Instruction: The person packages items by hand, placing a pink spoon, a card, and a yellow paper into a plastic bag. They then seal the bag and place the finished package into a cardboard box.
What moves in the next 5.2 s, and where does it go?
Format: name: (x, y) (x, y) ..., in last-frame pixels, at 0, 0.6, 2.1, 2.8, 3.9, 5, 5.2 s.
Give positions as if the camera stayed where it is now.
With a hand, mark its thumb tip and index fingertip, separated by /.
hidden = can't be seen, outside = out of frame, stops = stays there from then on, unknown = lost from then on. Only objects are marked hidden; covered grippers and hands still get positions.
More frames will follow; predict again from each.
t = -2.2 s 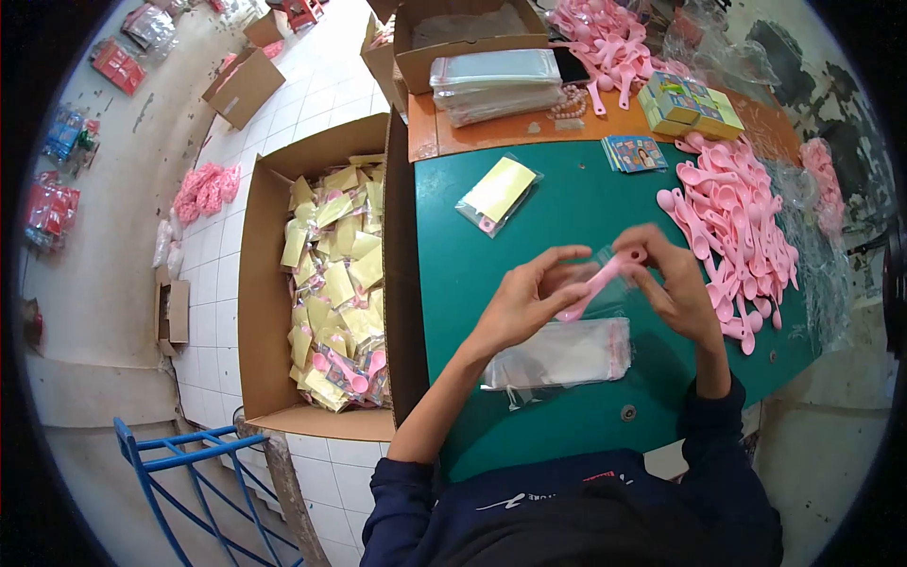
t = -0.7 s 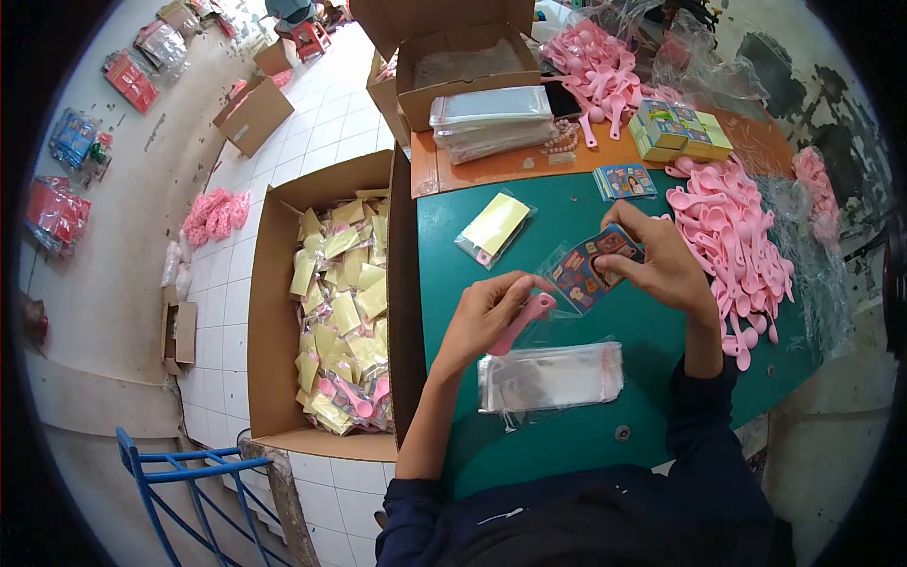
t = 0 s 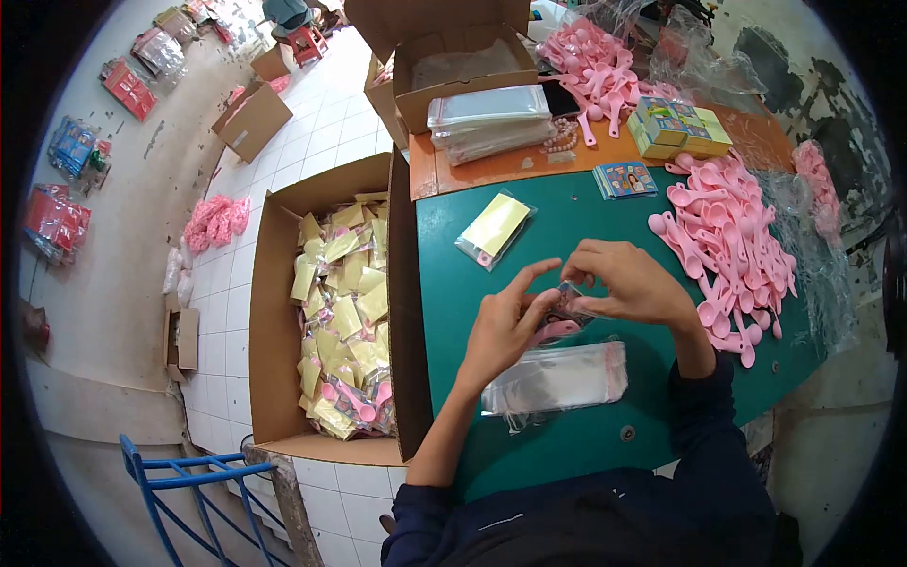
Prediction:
pink plastic spoon: (554, 332) (551, 304) (564, 296) (578, 291) (526, 256) (519, 242) (519, 242)
clear plastic bag: (560, 315) (555, 293) (553, 280) (558, 268) (510, 229) (503, 217) (503, 217)
picture card with yellow back: (564, 302) (546, 284) (552, 259) (555, 259) (508, 222) (502, 211) (502, 211)
pink plastic spoon: hidden hidden hidden hidden hidden (648, 288) (620, 308)
left hand: (556, 291)/(554, 270) (516, 306)/(504, 257) (540, 315)/(551, 302) (552, 317)/(549, 301) (500, 264)/(499, 241) (576, 342)/(571, 327) (578, 351)/(576, 331)
right hand: (576, 293)/(580, 280) (578, 279)/(584, 267) (804, 220)/(806, 213) (585, 305)/(593, 292) (659, 257)/(662, 236) (648, 272)/(631, 272) (621, 302)/(621, 295)

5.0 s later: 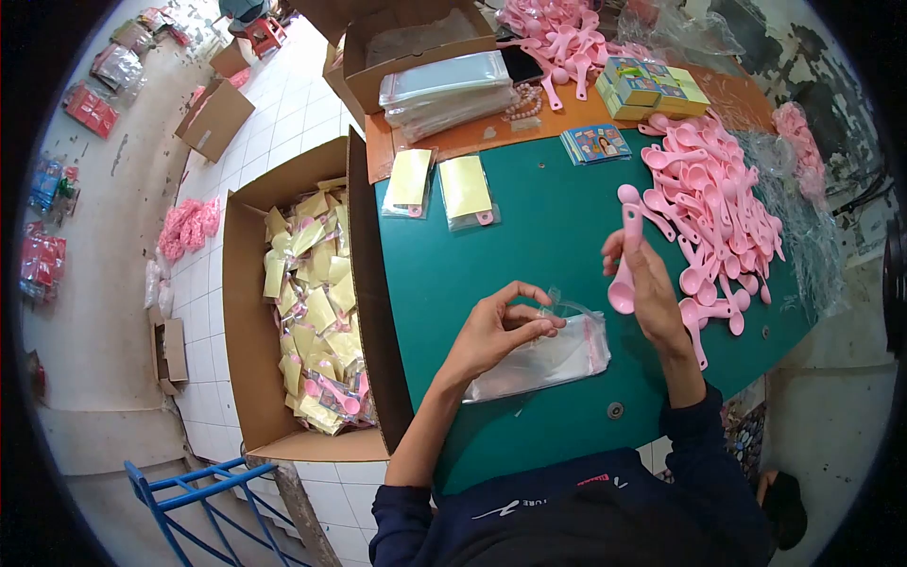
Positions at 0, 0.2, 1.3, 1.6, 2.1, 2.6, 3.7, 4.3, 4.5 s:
pink plastic spoon: (626, 261) (597, 284) (503, 331) (493, 343) (489, 326) (482, 322) (506, 312) hidden hidden
clear plastic bag: (539, 333) (542, 339) (518, 306) (500, 314) (497, 295) (497, 286) (512, 296) (503, 280) (504, 283)
picture card with yellow back: (598, 142) (598, 142) (593, 142) (592, 142) (555, 244) (535, 249) (491, 291) (499, 266) (500, 268)
left hand: (551, 322)/(545, 306) (554, 332)/(551, 309) (501, 295)/(529, 290) (473, 298)/(508, 291) (493, 264)/(518, 269) (486, 265)/(508, 271) (464, 324)/(420, 253) (480, 352)/(463, 308) (482, 351)/(469, 308)
right hand: (625, 243)/(607, 244) (597, 278)/(597, 270) (568, 162)/(563, 172) (603, 138)/(619, 128) (583, 210)/(581, 200) (564, 221)/(565, 205) (529, 282)/(531, 274) (513, 360)/(511, 341) (510, 358)/(510, 343)

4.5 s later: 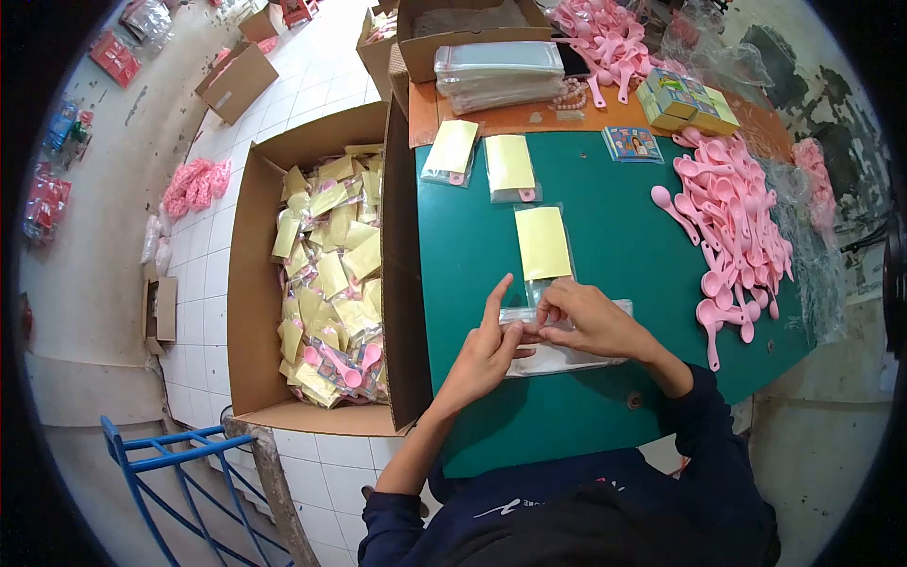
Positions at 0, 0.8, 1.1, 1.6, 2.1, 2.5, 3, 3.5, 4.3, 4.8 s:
pink plastic spoon: hidden (545, 298) (562, 296) (570, 311) (567, 311) (567, 293) (543, 195) stops
clear plastic bag: (544, 258) (526, 273) (540, 280) (545, 282) (539, 277) (537, 257) (521, 168) stops
picture card with yellow back: (543, 242) (524, 257) (537, 262) (543, 274) (537, 271) (536, 249) (520, 163) stops
pink plastic spoon: (676, 213) (676, 213) (676, 213) (676, 213) (676, 213) (676, 213) (675, 214) (674, 221) (606, 303) (551, 288)
clear plastic bag: hidden hidden hidden hidden hidden hidden (581, 320) (564, 326) (600, 313) (572, 265)
left hand: (519, 322)/(508, 278) (531, 309)/(543, 295) (538, 315)/(554, 306) (535, 330)/(532, 323) (532, 311)/(524, 302) (529, 287)/(524, 247) (584, 320)/(585, 301) (578, 304)/(565, 295) (587, 306)/(589, 280) (550, 238)/(573, 235)
right hand: (546, 333)/(547, 318) (794, 193)/(796, 183) (604, 310)/(605, 271) (586, 316)/(589, 306) (582, 286)/(582, 284) (584, 273)/(577, 243) (696, 250)/(700, 237) (705, 231)/(705, 226) (638, 283)/(633, 264) (642, 167)/(626, 148)

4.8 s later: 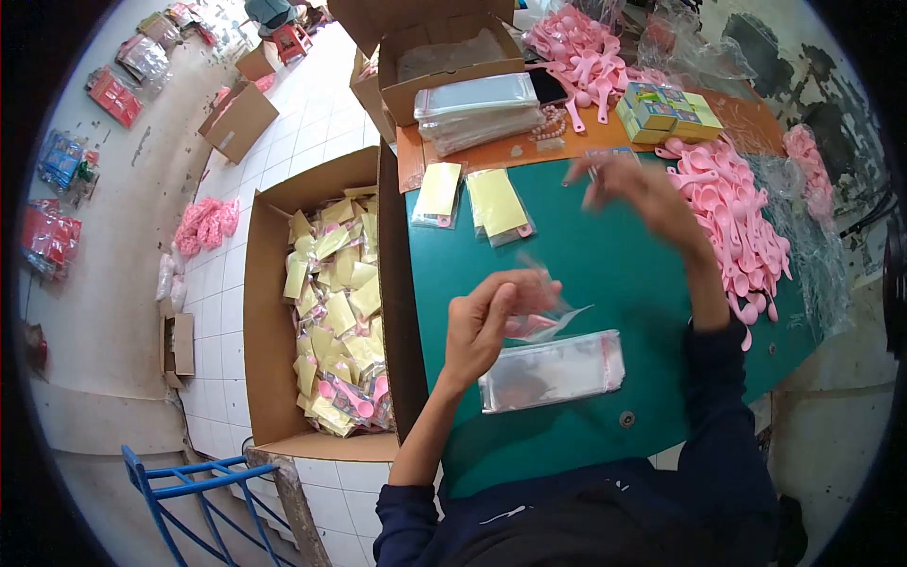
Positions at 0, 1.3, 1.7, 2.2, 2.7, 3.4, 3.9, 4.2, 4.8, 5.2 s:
pink plastic spoon: (527, 323) (515, 313) (523, 294) (543, 309) (532, 313) hidden hidden hidden (538, 352) (542, 342)
clear plastic bag: (539, 305) (525, 284) (528, 280) (552, 288) (536, 295) (525, 313) (521, 312) (519, 315) (515, 326) (516, 323)
picture card with yellow back: hidden (573, 234) (577, 231) (554, 274) (529, 287) (521, 296) (518, 295) (517, 300) (511, 311) (511, 310)
left hand: (514, 283)/(540, 275) (509, 251)/(526, 259) (518, 259)/(531, 255) (549, 277)/(538, 234) (506, 315)/(484, 255) (511, 342)/(481, 307) (510, 379)/(496, 336) (503, 371)/(489, 328) (518, 369)/(525, 337) (515, 372)/(532, 354)
right hand: (606, 200)/(591, 181) (615, 221)/(606, 207) (621, 221)/(610, 207) (571, 276)/(563, 264) (565, 288)/(575, 279) (544, 369)/(516, 329) (527, 376)/(522, 353) (525, 391)/(525, 374) (664, 228)/(660, 219) (564, 369)/(557, 343)

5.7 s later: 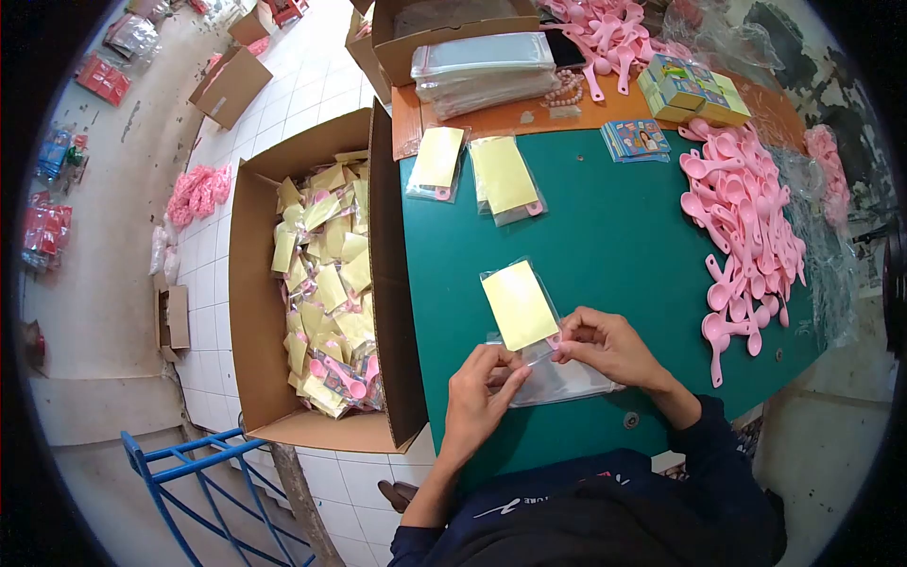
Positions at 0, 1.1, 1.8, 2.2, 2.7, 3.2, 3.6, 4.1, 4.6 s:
pink plastic spoon: (554, 343) (522, 239) stops
clear plastic bag: (523, 310) (501, 202) stops
picture card with yellow back: (520, 305) (501, 196) stops
pink plastic spoon: hidden hidden (640, 256) (637, 284) (626, 326) (603, 320) (583, 284) (577, 272) (522, 312)
clear plastic bag: hidden hidden (561, 341) (548, 358) (548, 354) (526, 351) (536, 329) (559, 296) (527, 277)
left hand: (526, 370)/(515, 363) (534, 303)/(524, 269) (555, 329)/(552, 320) (568, 343)/(562, 320) (567, 339)/(564, 328) (528, 309)/(518, 303) (536, 314)/(523, 287) (549, 292)/(562, 280) (511, 237)/(534, 230)
right hand: (563, 346)/(566, 342) (711, 247)/(719, 225) (686, 255)/(678, 249) (676, 271)/(674, 260) (653, 285)/(658, 276) (638, 290)/(646, 288) (624, 244)/(629, 243) (599, 235)/(610, 214) (592, 230)/(572, 217)

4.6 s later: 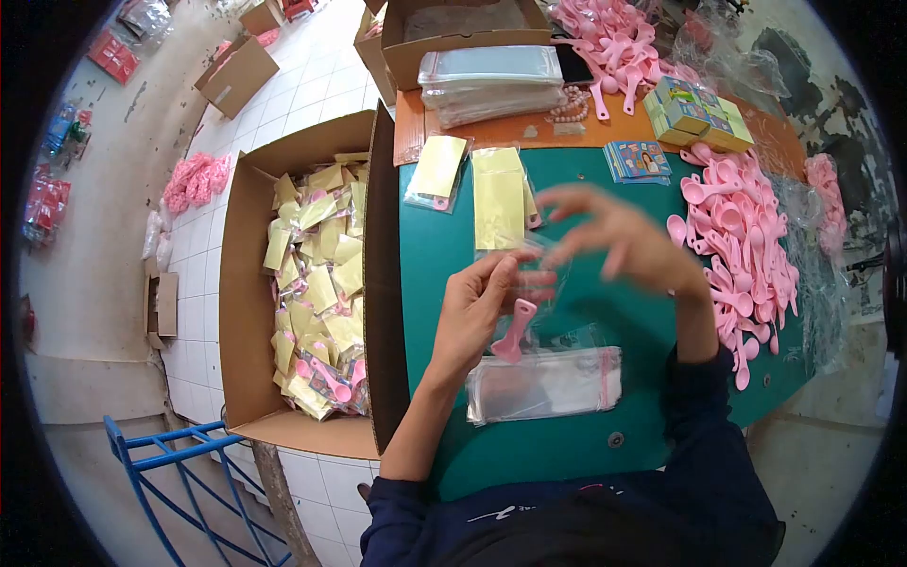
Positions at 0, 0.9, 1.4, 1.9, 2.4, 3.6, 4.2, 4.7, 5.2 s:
pink plastic spoon: (514, 330) (521, 327) (535, 330) (546, 342) (545, 303) (534, 370) (531, 378) (538, 378) (544, 375)
clear plastic bag: (522, 295) (533, 306) (552, 312) (563, 319) (544, 285) (508, 349) (509, 353) (512, 354) (511, 341)
picture card with yellow back: (639, 159) (577, 257) (559, 303) (569, 303) (540, 273) (510, 328) (508, 332) stops
left hand: (508, 255)/(531, 248) (522, 286)/(539, 279) (544, 306)/(550, 260) (547, 317)/(539, 254) (497, 282)/(482, 237) (505, 411)/(491, 359) (499, 402)/(511, 384) (497, 415)/(501, 391) (504, 392)/(493, 387)
right hand: (590, 254)/(570, 238) (608, 234)/(603, 215) (583, 304)/(589, 277) (567, 309)/(571, 289) (576, 270)/(583, 258) (521, 433)/(520, 421) (762, 239)/(762, 219) (556, 393)/(554, 379) (551, 367)/(555, 367)

